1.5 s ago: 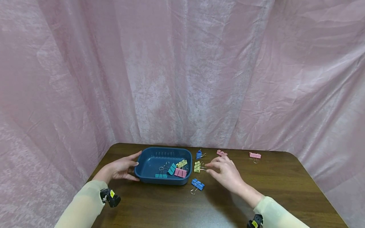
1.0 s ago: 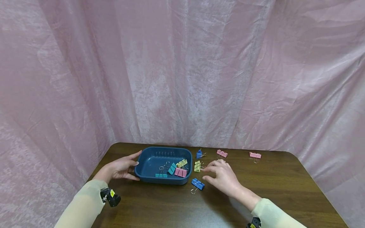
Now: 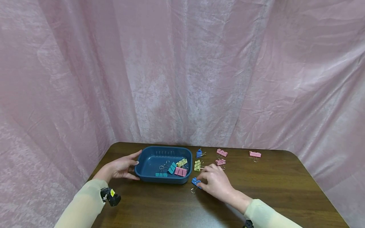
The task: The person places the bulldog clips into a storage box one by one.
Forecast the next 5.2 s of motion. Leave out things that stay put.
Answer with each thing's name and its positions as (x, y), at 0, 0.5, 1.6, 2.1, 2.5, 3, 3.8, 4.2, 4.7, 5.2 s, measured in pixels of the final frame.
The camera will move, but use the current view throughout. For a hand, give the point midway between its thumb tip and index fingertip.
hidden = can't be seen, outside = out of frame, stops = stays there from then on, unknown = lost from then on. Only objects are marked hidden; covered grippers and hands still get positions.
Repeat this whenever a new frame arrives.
blue binder clip: (196, 182) (195, 182) (196, 182) (199, 186) (202, 185) (205, 181) (208, 173) (209, 168) (208, 166) (205, 164)
right hand: (195, 182) (194, 183) (198, 181) (200, 180) (202, 179) (206, 175) (210, 166) (210, 162) (209, 159) (205, 157)

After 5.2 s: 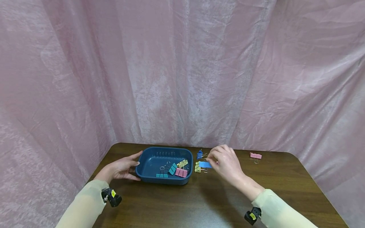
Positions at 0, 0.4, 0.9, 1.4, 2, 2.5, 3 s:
blue binder clip: (205, 165) (203, 164) (201, 161) (196, 155) (192, 152) (189, 152) (184, 152)
right hand: (206, 158) (204, 158) (201, 155) (196, 150) (193, 147) (189, 146) (183, 147)

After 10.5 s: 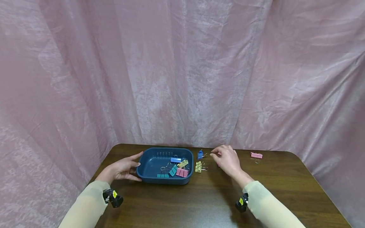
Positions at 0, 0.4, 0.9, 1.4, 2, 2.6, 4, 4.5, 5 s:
right hand: (209, 153) (207, 156) (205, 158) stops

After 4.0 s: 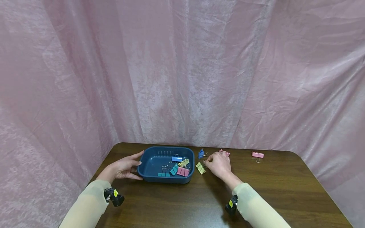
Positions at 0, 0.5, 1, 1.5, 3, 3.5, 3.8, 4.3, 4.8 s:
yellow binder clip: (201, 168) (202, 168) (203, 165) (205, 162) (208, 152) (207, 149) (205, 148) (199, 149) (191, 150)
right hand: (204, 163) (204, 162) (205, 160) (206, 157) (210, 146) (209, 143) (208, 142) (202, 143) (193, 144)

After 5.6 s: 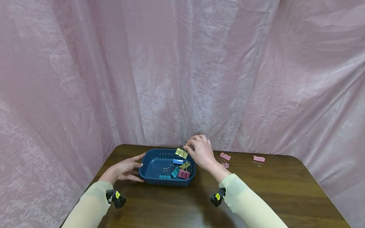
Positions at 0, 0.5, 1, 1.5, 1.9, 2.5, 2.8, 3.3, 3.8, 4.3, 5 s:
yellow binder clip: (181, 153) (177, 154) (172, 156) (170, 158) (169, 157) (166, 171) stops
right hand: (184, 147) (179, 148) (174, 150) (172, 152) (170, 151) (169, 148) (171, 147) (177, 144) (182, 143) (187, 144) (195, 144)

